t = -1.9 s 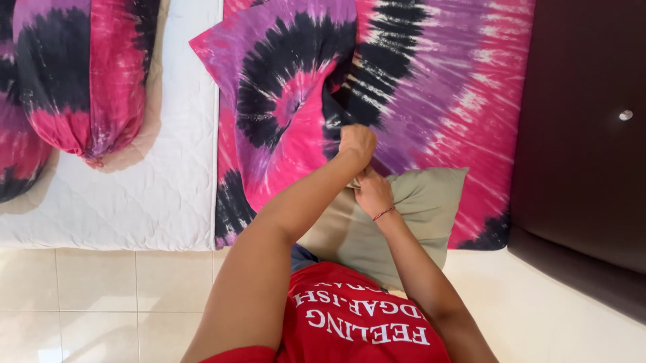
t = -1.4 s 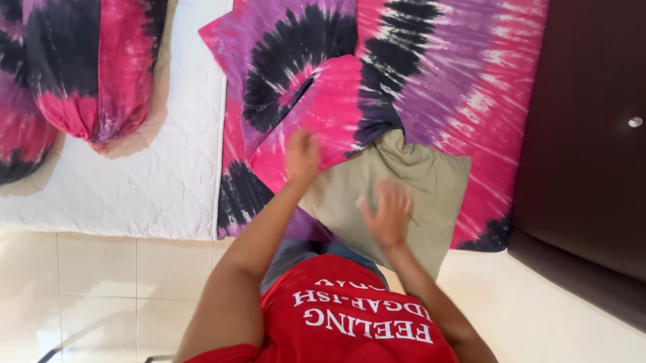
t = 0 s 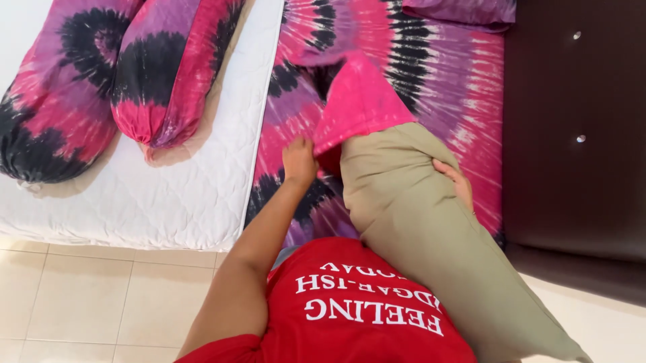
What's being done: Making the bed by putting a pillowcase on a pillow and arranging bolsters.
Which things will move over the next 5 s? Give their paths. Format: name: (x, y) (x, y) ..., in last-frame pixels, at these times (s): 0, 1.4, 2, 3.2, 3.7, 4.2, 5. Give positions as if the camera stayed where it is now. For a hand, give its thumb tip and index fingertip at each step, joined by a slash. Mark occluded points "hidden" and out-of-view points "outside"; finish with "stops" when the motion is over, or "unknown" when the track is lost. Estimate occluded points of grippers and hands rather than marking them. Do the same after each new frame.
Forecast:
pink, purple and black tie-dye pillowcase: (353, 99) (313, 113) (303, 111) (339, 100) (357, 86) (340, 107) (325, 153)
olive green pillow: (434, 232) (312, 208) (301, 208) (422, 238) (405, 218) (320, 207) (304, 249)
left hand: (313, 160)/(311, 146) (252, 168)/(253, 162) (252, 167)/(250, 165) (394, 132)/(398, 126) (413, 128)/(413, 125) (279, 168)/(283, 159) (256, 202)/(259, 197)
right hand: (438, 160)/(426, 160) (279, 198)/(282, 181) (287, 211)/(328, 195) (417, 173)/(413, 174) (403, 149)/(399, 145) (302, 185)/(311, 171) (364, 241)/(360, 236)

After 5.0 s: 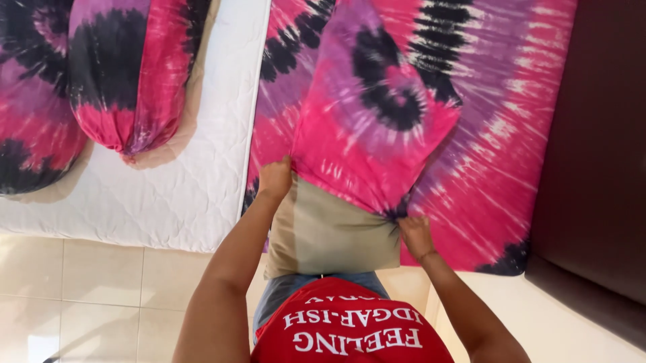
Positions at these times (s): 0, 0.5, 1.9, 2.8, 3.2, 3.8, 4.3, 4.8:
pink, purple and black tie-dye pillowcase: (368, 116) (353, 122) (344, 79) (340, 104) (333, 115) (339, 104) (482, 91) (375, 105)
olive green pillow: (333, 227) (331, 239) (338, 204) (354, 225) (348, 241) (337, 228) (498, 256) (369, 227)
left hand: (283, 169)/(286, 163) (272, 207)/(276, 201) (288, 201)/(285, 184) (285, 194)/(276, 171) (269, 210)/(265, 193) (267, 226)/(264, 211) (303, 206)/(303, 191) (287, 220)/(284, 205)
right hand: (400, 224)/(396, 218) (416, 188)/(409, 185) (371, 144)/(369, 131) (418, 176)/(416, 170) (411, 211)/(414, 209) (388, 173)/(389, 165) (457, 155)/(484, 134) (350, 195)/(351, 168)

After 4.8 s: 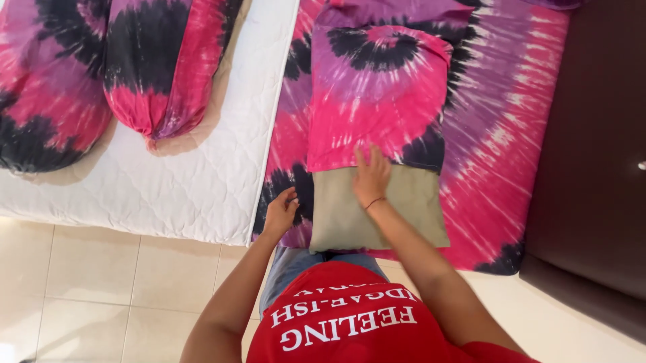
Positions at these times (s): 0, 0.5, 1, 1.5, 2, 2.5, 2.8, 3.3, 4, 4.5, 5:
pink, purple and black tie-dye pillowcase: (378, 89) (394, 105) (376, 113) (366, 126) (366, 120) (429, 108) (475, 55) (359, 66) (346, 83) (343, 91) (355, 103)
olive green pillow: (376, 204) (375, 223) (376, 231) (365, 244) (358, 242) (459, 234) (498, 207) (348, 191) (338, 205) (337, 208) (372, 226)
left hand: (296, 201)/(293, 188) (342, 216)/(338, 191) (320, 215)/(321, 195) (295, 225)/(293, 203) (281, 238)/(267, 216) (320, 211)/(315, 188) (299, 201)/(292, 179) (279, 211)/(272, 192) (312, 169)/(309, 145) (261, 165)/(256, 150) (281, 216)/(288, 197)
right hand: (356, 175)/(358, 148) (373, 200)/(374, 195) (435, 177)/(434, 156) (426, 228)/(427, 210) (414, 172)/(414, 177) (474, 137)/(484, 127) (453, 108)/(477, 89) (339, 179)/(341, 151) (361, 166)/(355, 159) (422, 182)/(420, 172) (426, 184)/(428, 177)

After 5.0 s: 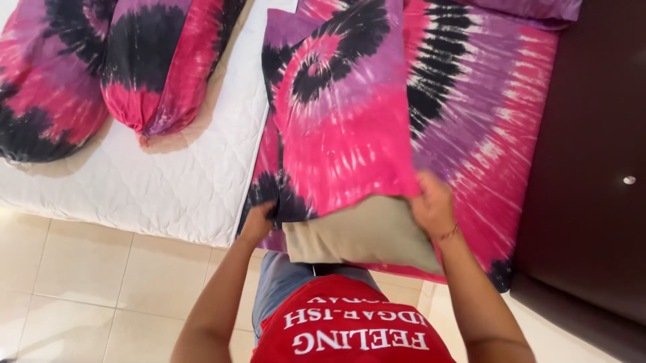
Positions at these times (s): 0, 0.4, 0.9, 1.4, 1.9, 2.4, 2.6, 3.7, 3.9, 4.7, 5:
pink, purple and black tie-dye pillowcase: (343, 111) (340, 134) (347, 121) (458, 62) (373, 86) (372, 103) (369, 101) (363, 112) (371, 97) (353, 77) (360, 78)
olive green pillow: (358, 230) (327, 253) (329, 243) (430, 197) (348, 195) (341, 215) (342, 213) (335, 222) (341, 206) (367, 186) (354, 188)
left hand: (272, 219)/(279, 201) (246, 235)/(245, 230) (260, 229)/(254, 215) (278, 197)/(275, 183) (279, 204)/(277, 189) (327, 210)/(326, 172) (312, 174)/(305, 148) (271, 208)/(269, 191) (280, 195)/(276, 177) (279, 190)/(274, 174) (285, 192)/(284, 176)
right hand: (408, 187)/(409, 180) (406, 250)/(402, 242) (382, 171)/(374, 169) (440, 98)/(445, 79) (336, 185)/(337, 155) (341, 202)/(345, 201) (358, 201)/(356, 195) (412, 165)/(410, 168) (404, 140)/(419, 129) (311, 175)/(306, 144) (353, 159)/(350, 151)

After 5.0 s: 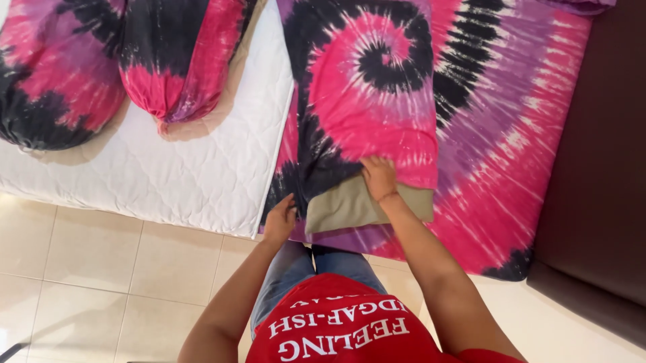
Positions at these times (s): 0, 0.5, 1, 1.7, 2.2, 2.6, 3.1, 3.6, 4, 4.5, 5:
pink, purple and black tie-dye pillowcase: (365, 91) (352, 100) (342, 111) (466, 106) outside (630, 193) (416, 154) (412, 131) (396, 122) (387, 129) (387, 133)
olive green pillow: (361, 204) (356, 213) (344, 230) outside outside (464, 241) (337, 118) (348, 96) (349, 105) (351, 96) (348, 99)
left hand: (291, 210)/(289, 193) (320, 207)/(318, 181) (281, 211)/(279, 195) (161, 53)/(181, 39) (384, 324)/(420, 295) (383, 291)/(403, 232) (302, 222)/(287, 195) (360, 150)/(350, 135) (338, 118)/(341, 106) (347, 109)/(346, 95) (335, 107)/(337, 107)
right hand: (360, 175)/(356, 166) (357, 190)/(351, 186) (410, 212)/(411, 199) outside unknown

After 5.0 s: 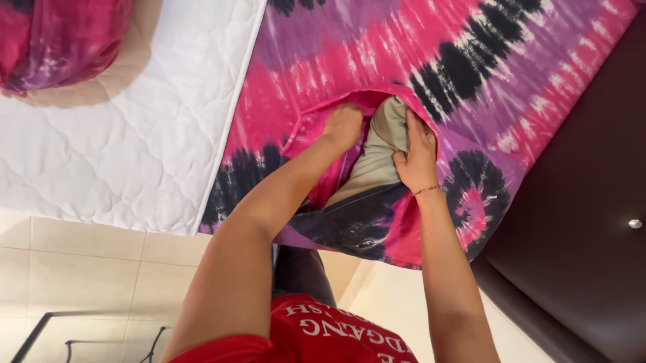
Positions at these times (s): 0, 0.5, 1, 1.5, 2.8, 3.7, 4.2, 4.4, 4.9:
pink, purple and black tie-dye pillowcase: (409, 197) (415, 192) (410, 189) (409, 193) (393, 208) (388, 167) (374, 169) (383, 174) (410, 239)
olive green pillow: (382, 151) (336, 189) (326, 208) (325, 204) hidden hidden hidden hidden hidden
left hand: (353, 120)/(354, 117) (380, 137)/(381, 129) (309, 180)/(311, 154) (295, 202)/(296, 176) (246, 231)/(233, 237) (387, 172)/(390, 140) (376, 168)/(376, 136) (380, 140)/(370, 109) (273, 147)/(274, 126)
right hand: (398, 152)/(410, 110) (341, 156)/(340, 142) (316, 275)/(337, 273) (339, 216)/(338, 208) (289, 192)/(293, 162) (401, 188)/(425, 184) (432, 163)/(459, 159) (469, 171)/(489, 173) (511, 260)/(519, 233)

